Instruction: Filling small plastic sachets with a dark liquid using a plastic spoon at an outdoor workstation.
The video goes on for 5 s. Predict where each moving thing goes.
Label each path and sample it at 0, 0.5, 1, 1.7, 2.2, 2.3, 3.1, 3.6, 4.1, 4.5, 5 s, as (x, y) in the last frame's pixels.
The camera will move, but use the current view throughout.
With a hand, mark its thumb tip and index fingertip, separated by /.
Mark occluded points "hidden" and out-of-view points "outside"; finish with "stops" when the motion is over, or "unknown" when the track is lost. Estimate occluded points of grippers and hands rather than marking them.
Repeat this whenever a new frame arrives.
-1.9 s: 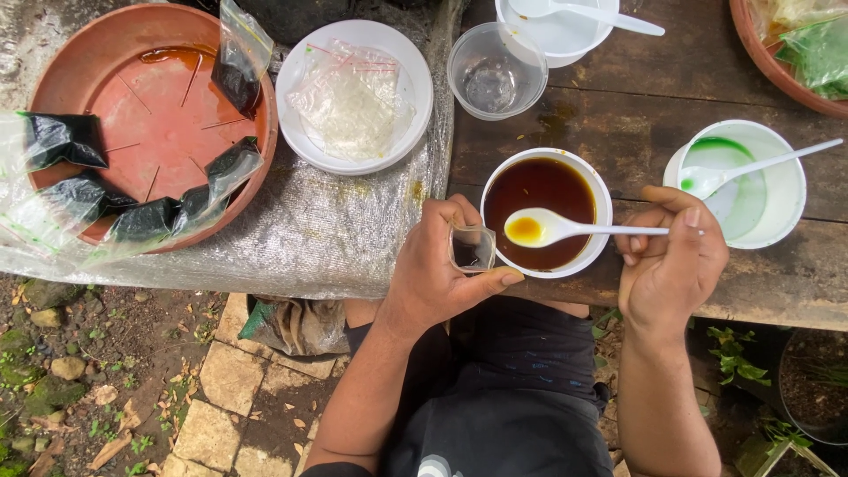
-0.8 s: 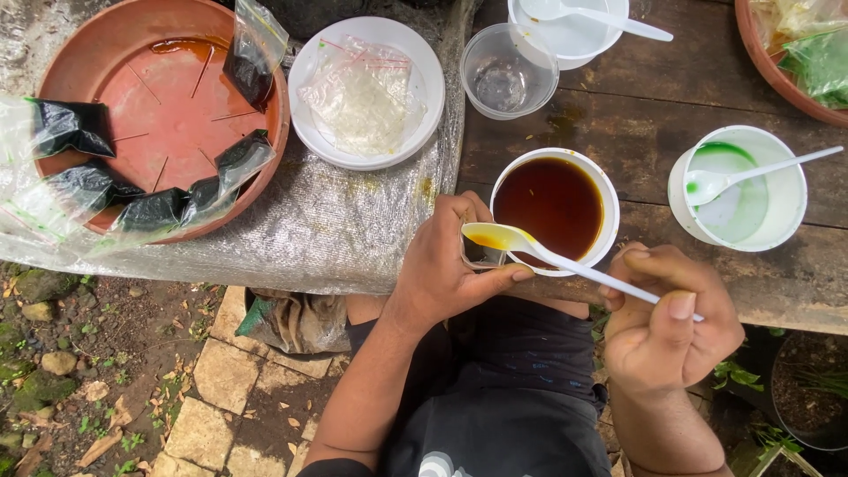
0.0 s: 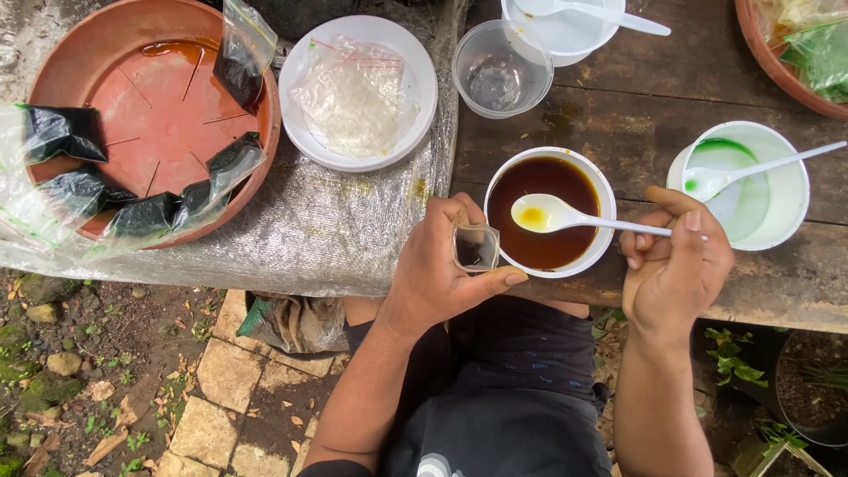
white plastic spoon with yellow stain: (594, 221) (588, 217) (586, 221) (584, 231) (582, 239) (582, 240) (582, 241) (587, 238) (590, 231) (607, 233) (571, 273)
right hand: (692, 211)/(654, 194) (678, 210)/(647, 193) (672, 210)/(642, 193) (669, 216)/(637, 199) (664, 219)/(628, 204) (663, 219)/(627, 204) (662, 216)/(625, 201) (665, 216)/(628, 201) (677, 215)/(648, 193) (725, 236)/(673, 215) (675, 290)/(635, 252)

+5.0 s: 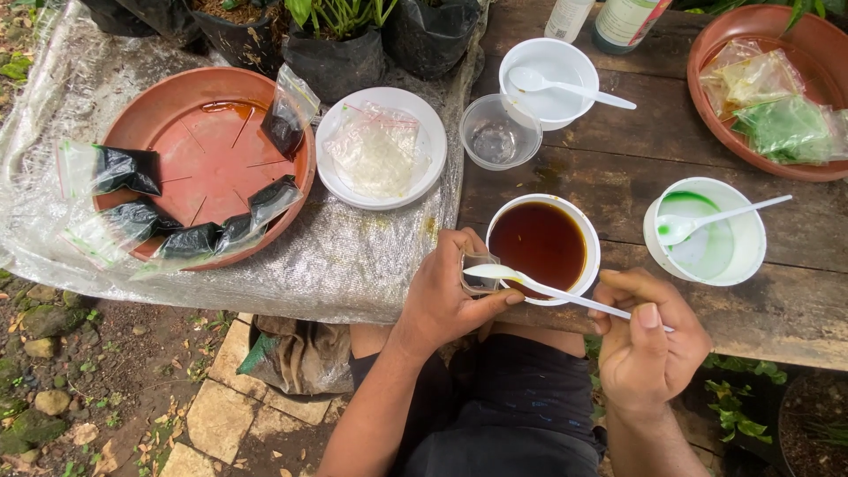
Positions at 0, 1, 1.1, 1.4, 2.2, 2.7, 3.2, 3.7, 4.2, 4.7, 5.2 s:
white plastic spoon with yellow stain: (559, 294) (580, 267) (578, 270) (579, 275) (588, 262) (563, 299) (588, 252) (578, 256) (574, 274) (579, 272) (586, 262)
right hand: (645, 306)/(612, 277) (651, 255)/(624, 238) (650, 255)/(620, 241) (649, 259)/(618, 244) (687, 263)/(647, 247) (652, 311)/(618, 279) (678, 243)/(640, 228) (652, 250)/(623, 234) (643, 255)/(615, 236) (653, 252)/(624, 235) (688, 263)/(649, 246)

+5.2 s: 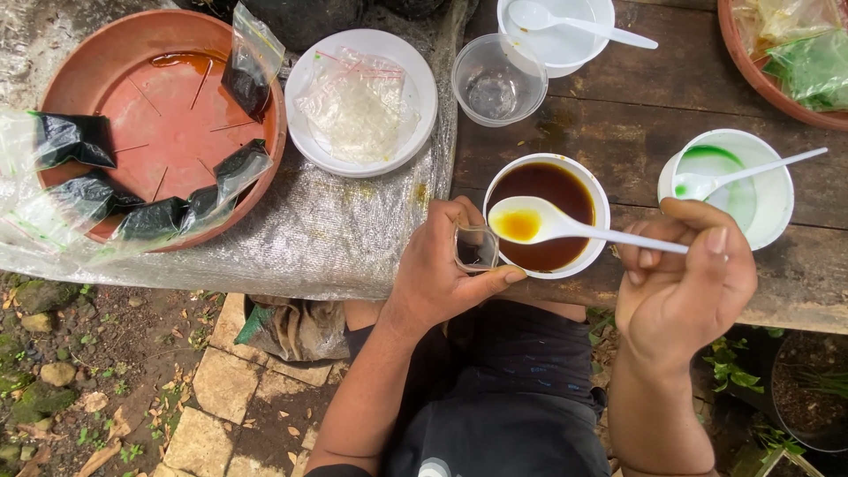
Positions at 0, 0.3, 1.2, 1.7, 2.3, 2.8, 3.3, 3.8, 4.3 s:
white plastic spoon with yellow stain: (594, 232) (568, 257) (594, 218) (585, 231) (583, 247) (587, 245) (603, 236) (573, 267) (575, 208)
right hand: (714, 232)/(667, 213) (676, 274)/(638, 242) (684, 213)/(647, 197) (671, 215)/(634, 200) (666, 225)/(632, 204) (672, 222)/(639, 204) (735, 232)/(687, 206) (678, 279)/(642, 243) (650, 188)/(606, 171)

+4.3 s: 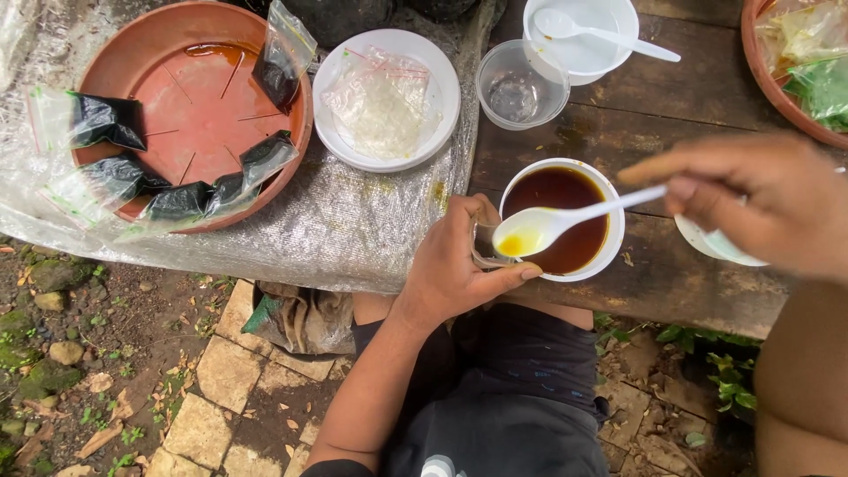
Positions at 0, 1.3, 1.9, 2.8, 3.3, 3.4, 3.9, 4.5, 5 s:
white plastic spoon with yellow stain: (591, 211) (591, 192) (601, 178) (583, 195) (575, 215) (572, 221) (615, 181) (618, 171) (597, 189)
left hand: (533, 272)/(485, 219) (536, 257)/(478, 222) (538, 257)/(481, 222) (539, 264)/(494, 184) (536, 268)/(496, 211) (535, 270)/(495, 211) (536, 268)/(493, 213) (536, 268)/(489, 219) (536, 268)/(488, 222)
right hand: (667, 194)/(624, 176) (618, 168)/(625, 173) (635, 150)/(646, 157) (638, 176)/(634, 170) (637, 215)/(624, 186) (638, 221)/(622, 197) (672, 155)/(662, 165) (649, 148)/(661, 151) (625, 165)/(636, 165)

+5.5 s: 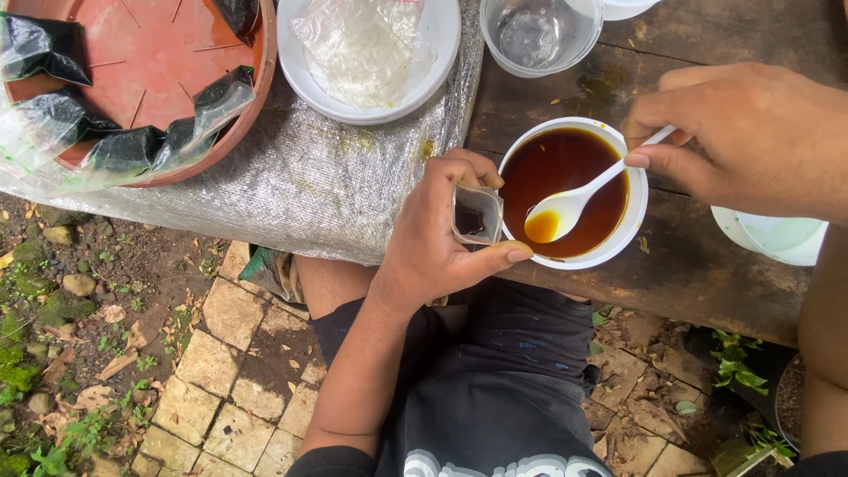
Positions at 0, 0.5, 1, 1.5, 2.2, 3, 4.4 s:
white plastic spoon with yellow stain: (599, 182) (619, 162) (617, 128) (586, 158) (599, 162) (632, 138) (621, 145)
right hand: (634, 160)/(639, 156) (659, 136)/(667, 138) (677, 96)/(688, 95) (647, 146)/(653, 123) (670, 151)/(663, 127) (675, 110)/(696, 117) (685, 121)/(700, 126)

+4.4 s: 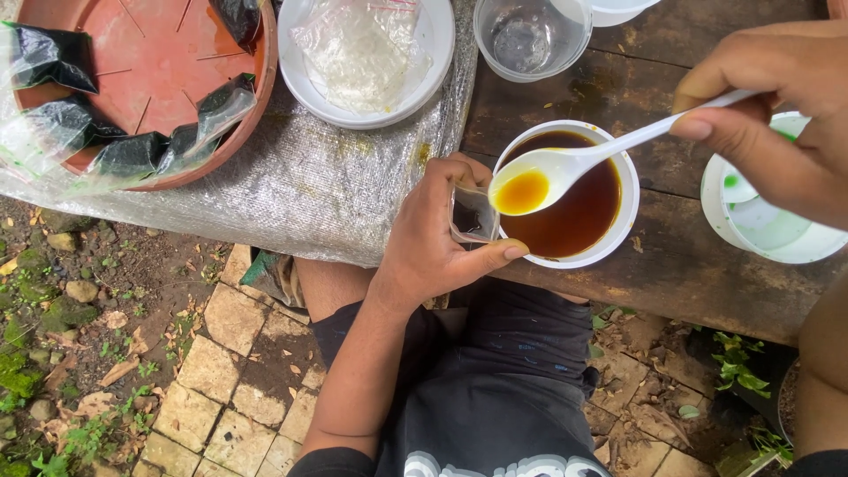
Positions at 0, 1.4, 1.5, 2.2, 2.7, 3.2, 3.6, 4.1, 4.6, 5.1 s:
white plastic spoon with yellow stain: (612, 147) (633, 138) (659, 131) (629, 160) (607, 182) (603, 196) (633, 150) (587, 153) (572, 165) (573, 172)
right hand: (673, 123)/(689, 127) (701, 118)/(706, 115) (710, 110)/(721, 113) (666, 134)/(684, 134) (637, 161)/(655, 160) (637, 169)/(654, 177) (683, 124)/(692, 127) (642, 133)/(654, 124) (626, 161)/(627, 137) (625, 167)/(634, 137)

